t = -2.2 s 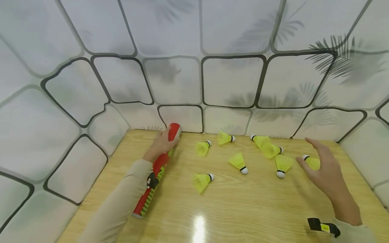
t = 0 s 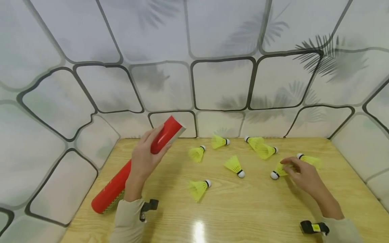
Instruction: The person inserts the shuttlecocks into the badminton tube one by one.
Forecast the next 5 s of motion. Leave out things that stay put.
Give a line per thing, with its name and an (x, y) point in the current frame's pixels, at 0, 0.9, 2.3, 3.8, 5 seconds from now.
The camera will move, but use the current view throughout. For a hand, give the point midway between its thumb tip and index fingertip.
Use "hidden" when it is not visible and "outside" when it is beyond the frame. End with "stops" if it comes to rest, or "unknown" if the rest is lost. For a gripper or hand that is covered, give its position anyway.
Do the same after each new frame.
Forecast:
red shuttlecock tube: (137, 164) (156, 152) (172, 162) (179, 164) (167, 159)
yellow shuttlecock: (280, 170) (277, 163) (268, 129) (222, 137) (205, 131)
left hand: (168, 136) (173, 137) (193, 150) (202, 154) (189, 146)
right hand: (281, 164) (281, 160) (283, 135) (227, 150) (233, 145)

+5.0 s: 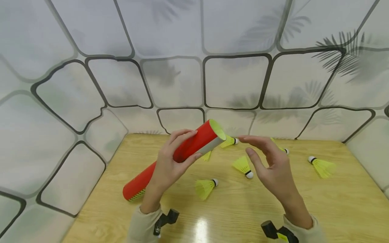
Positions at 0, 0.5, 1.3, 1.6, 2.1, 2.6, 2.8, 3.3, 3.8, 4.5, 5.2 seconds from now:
red shuttlecock tube: (176, 157) (169, 154) (171, 155) (172, 155) (173, 157) (177, 159) (178, 160) (184, 162) (189, 165) (193, 166) (194, 167)
yellow shuttlecock: (217, 130) (208, 126) (211, 129) (212, 129) (214, 130) (219, 133) (221, 135) (229, 139) (236, 144) hidden hidden
yellow shuttlecock: (243, 167) (243, 167) (249, 170) (251, 172) (253, 167) (263, 151) (267, 146) (278, 140) (273, 139) (254, 142) (246, 143)
left hand: (199, 144) (191, 141) (193, 142) (194, 143) (195, 144) (200, 146) (202, 147) (209, 151) (215, 155) (220, 157) (221, 158)
right hand: (245, 145) (242, 154) (245, 166) (248, 167) (252, 161) (264, 150) (270, 147) (281, 143) (283, 142) (258, 149) (243, 155)

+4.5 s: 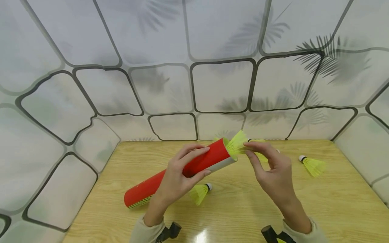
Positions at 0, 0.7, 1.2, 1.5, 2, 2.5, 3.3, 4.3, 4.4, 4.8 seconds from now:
red shuttlecock tube: (183, 171) (184, 171) (183, 171) (181, 170) (155, 164) (145, 165) (144, 165) (158, 163) (159, 163) (168, 165)
yellow shuttlecock: (201, 192) (201, 192) (201, 192) (201, 192) (201, 192) (201, 192) (225, 178) (249, 144) (251, 142) (255, 137)
left hand: (209, 160) (210, 161) (210, 161) (208, 159) (181, 146) (172, 143) (171, 143) (182, 147) (183, 148) (193, 152)
right hand: (245, 151) (232, 157) (232, 157) (233, 153) (217, 163) (188, 195) (222, 177) (253, 144) (255, 144) (264, 139)

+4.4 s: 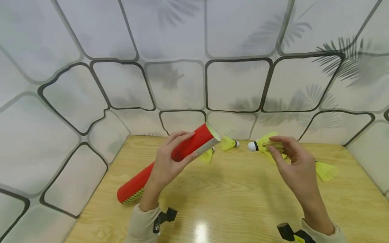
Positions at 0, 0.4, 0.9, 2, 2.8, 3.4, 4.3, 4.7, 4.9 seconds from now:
red shuttlecock tube: (171, 159) (180, 161) (184, 163) (189, 165) (190, 166) (178, 161) (141, 169) stops
yellow shuttlecock: (264, 143) (269, 138) (253, 137) (236, 141) hidden hidden hidden hidden hidden
left hand: (196, 145) (205, 149) (210, 152) (216, 155) (217, 156) (204, 148) (174, 140) stops
right hand: (268, 145) (278, 140) (266, 141) (240, 151) (238, 151) (248, 144) (204, 153) (207, 151) (212, 151)

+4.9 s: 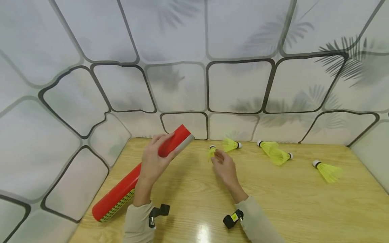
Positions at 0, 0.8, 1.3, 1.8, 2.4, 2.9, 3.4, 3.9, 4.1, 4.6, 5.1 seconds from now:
red shuttlecock tube: (143, 171) (148, 171) (155, 169) (161, 171) (174, 170) (182, 172) (185, 173) stops
yellow shuttlecock: (213, 153) (229, 154) (246, 145) (262, 147) (267, 142) (260, 148) (253, 153) (251, 154) (251, 155) hidden hidden
left hand: (177, 142) (181, 142) (189, 144) (194, 148) (205, 153) (214, 157) (217, 160) stops
right hand: (214, 153) (233, 153) (250, 145) (265, 143) (268, 142) (260, 147) (249, 152) (240, 157) stops

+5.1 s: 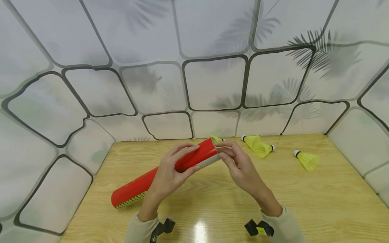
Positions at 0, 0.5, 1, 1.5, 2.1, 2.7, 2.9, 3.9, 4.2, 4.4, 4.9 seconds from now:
red shuttlecock tube: (167, 171) (152, 172) (147, 172) (146, 172) (146, 173) (147, 173) (147, 173) (151, 172) (154, 171) (156, 170) (159, 169)
yellow shuttlecock: (306, 159) (306, 159) (306, 159) (306, 159) (304, 160) (304, 160) (305, 160) (299, 143) (292, 138) (288, 137) (276, 137)
left hand: (199, 157) (185, 151) (181, 150) (180, 149) (180, 150) (181, 150) (181, 150) (184, 151) (186, 152) (186, 152) (188, 153)
right hand: (219, 150) (251, 137) (295, 140) (320, 146) (311, 154) (309, 156) (311, 156) (308, 140) (304, 136) (300, 135) (287, 134)

